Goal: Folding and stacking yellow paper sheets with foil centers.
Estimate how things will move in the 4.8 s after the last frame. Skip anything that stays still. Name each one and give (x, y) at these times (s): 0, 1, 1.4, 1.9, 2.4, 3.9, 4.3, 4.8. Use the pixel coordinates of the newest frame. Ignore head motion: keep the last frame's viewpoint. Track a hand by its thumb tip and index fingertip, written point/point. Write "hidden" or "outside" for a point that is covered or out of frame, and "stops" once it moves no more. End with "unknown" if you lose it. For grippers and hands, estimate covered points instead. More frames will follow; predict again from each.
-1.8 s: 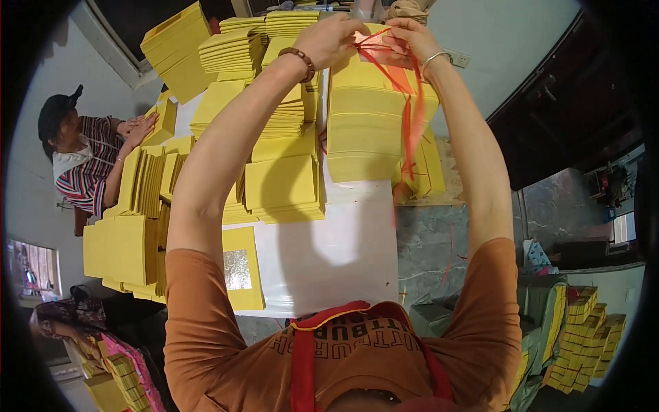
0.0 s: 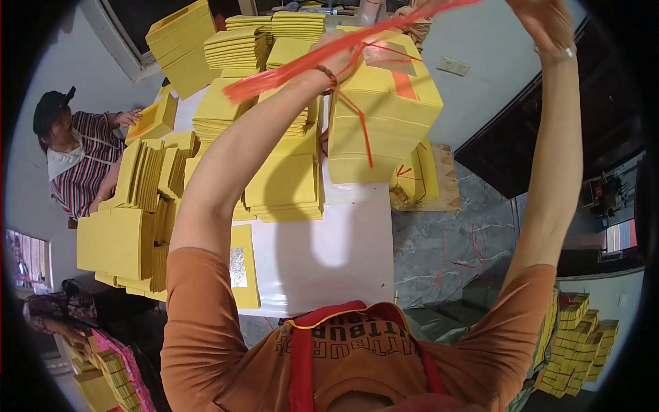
red plastic string: (360, 39) (462, 153) (394, 252) (361, 214) stops
left hand: (362, 49)/(357, 46) (396, 194)/(416, 184) (380, 249)/(391, 243) (372, 99)/(377, 61) (383, 111)/(410, 83) (380, 111)/(414, 72) (387, 114)/(418, 76) (391, 110)/(416, 80)

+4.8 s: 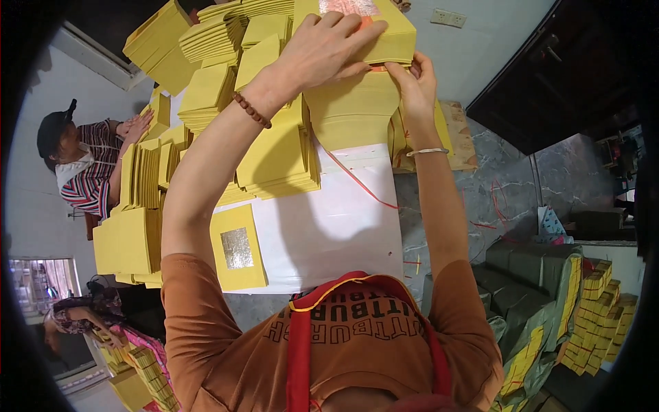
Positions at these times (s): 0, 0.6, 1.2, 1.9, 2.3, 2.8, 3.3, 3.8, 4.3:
thick stack of yellow foil-centered sheets: (357, 21) (353, 18) (349, 22) (346, 21) stops
left hand: (363, 64)/(381, 27) (352, 59)/(377, 52) (340, 59)/(369, 42) (337, 69)/(372, 43) (329, 67)/(372, 48) (341, 78)/(380, 52) (343, 72)/(375, 52) (341, 69)/(365, 41) (341, 65)/(362, 30)
right hand: (387, 62)/(401, 52) (376, 82)/(398, 55) (372, 88)/(398, 57) (373, 87)/(392, 59) (372, 81)/(394, 56) (377, 74)/(399, 50) (384, 74)/(403, 55) (408, 81)/(410, 68) (390, 85)/(398, 70)

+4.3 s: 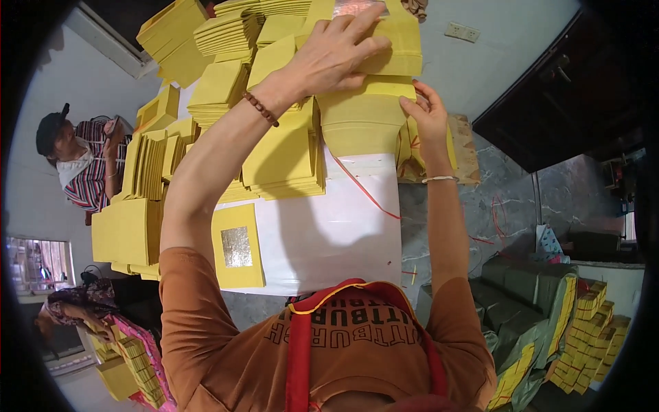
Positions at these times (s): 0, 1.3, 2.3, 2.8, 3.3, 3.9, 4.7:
thick stack of yellow foil-centered sheets: (364, 26) (363, 26) (365, 122) (402, 230) (371, 236) (358, 245) (356, 240)
left hand: (357, 74)/(382, 41) (368, 76)/(405, 37) (368, 180)/(418, 212) (316, 263)/(305, 203) (303, 221)/(339, 219) (337, 237)/(324, 220) (325, 232)/(319, 216)
right hand: (404, 98)/(412, 83) (415, 76)/(421, 69) (438, 178)/(387, 145) (466, 226)/(435, 188) (423, 221)/(408, 210) (392, 214)/(380, 212) (391, 226)/(387, 209)

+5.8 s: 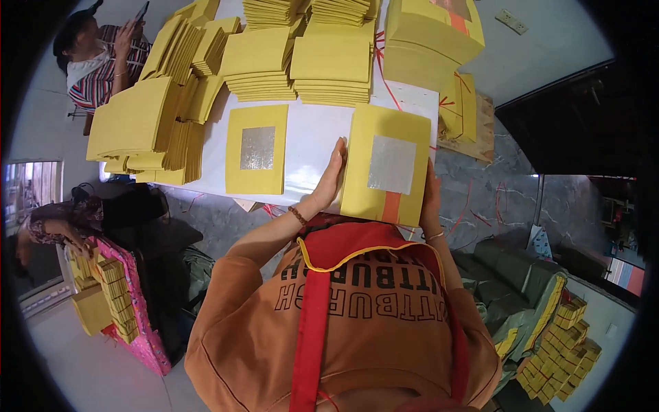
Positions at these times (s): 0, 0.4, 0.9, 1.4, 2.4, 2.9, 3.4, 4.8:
thick stack of yellow foil-centered sheets: (388, 165) (388, 165) (388, 165) (388, 165) (395, 167) (405, 156) (402, 148) (405, 149)
left hand: (338, 153)/(344, 141) (326, 134)/(337, 127) (273, 159)/(263, 142) (291, 168)/(296, 151) (357, 148)/(365, 137) (364, 136)/(369, 129) (363, 128)/(369, 121) (372, 170)/(370, 142)
right hand: (436, 176)/(426, 157) (450, 145)/(436, 131) (469, 148)/(455, 139) (458, 178)/(439, 163) (435, 185)/(425, 169) (444, 174)/(433, 155) (439, 168)/(432, 150) (440, 175)/(441, 147)

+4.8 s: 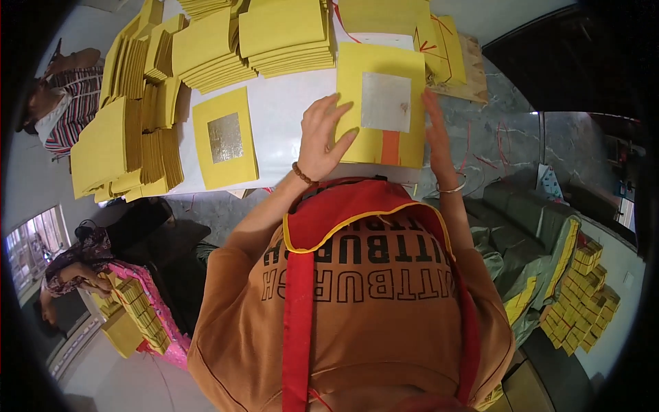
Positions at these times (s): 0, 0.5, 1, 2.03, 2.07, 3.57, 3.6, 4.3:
thick stack of yellow foil-centered sheets: (383, 103) (381, 71) stops
yellow paper sheet with foil center and orange stripe: (384, 103) (383, 103) (384, 107) (385, 116) (385, 116) (384, 115) (383, 114) (379, 112)
left hand: (350, 132)/(342, 103) (360, 155)/(364, 144) (358, 132)/(358, 129) (352, 133)/(358, 118) (352, 129)/(358, 117) (348, 117)/(343, 121) (348, 115)/(344, 119) (349, 108)/(342, 113)
right hand: (426, 126)/(423, 95) (409, 126)/(398, 126) (435, 112)/(400, 122) (410, 126)/(403, 112) (410, 127)/(404, 111) (409, 133)/(410, 123) (410, 128)/(411, 116) (404, 121)/(409, 106)

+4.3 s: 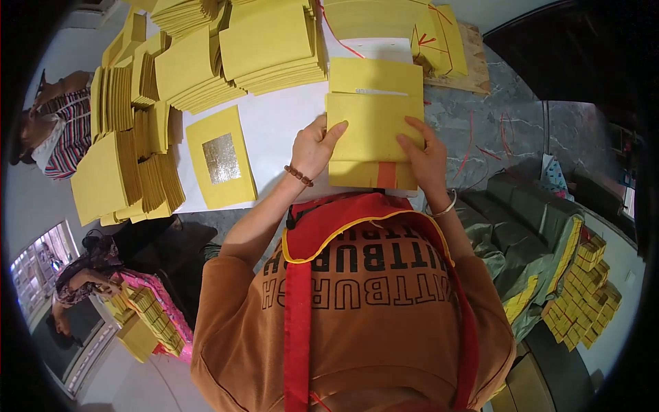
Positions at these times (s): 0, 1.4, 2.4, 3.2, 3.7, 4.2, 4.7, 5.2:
yellow paper sheet with foil center and orange stripe: (375, 128) (370, 126) (373, 121) (377, 119) (380, 120) (383, 137) (369, 149) (374, 148)
left hand: (343, 126)/(337, 129) (366, 136)/(372, 109) (362, 159)/(386, 134) (380, 142)/(384, 125) (380, 141)/(381, 129) (352, 150)/(374, 125) (348, 169)/(367, 144) (355, 165)/(374, 142)
right hand: (401, 138)/(407, 120) (360, 142)/(378, 102) (367, 135)/(375, 101) (410, 110)/(414, 86) (443, 112)/(441, 96) (449, 113)/(439, 97) (408, 136)/(402, 106) (409, 135)/(411, 106)

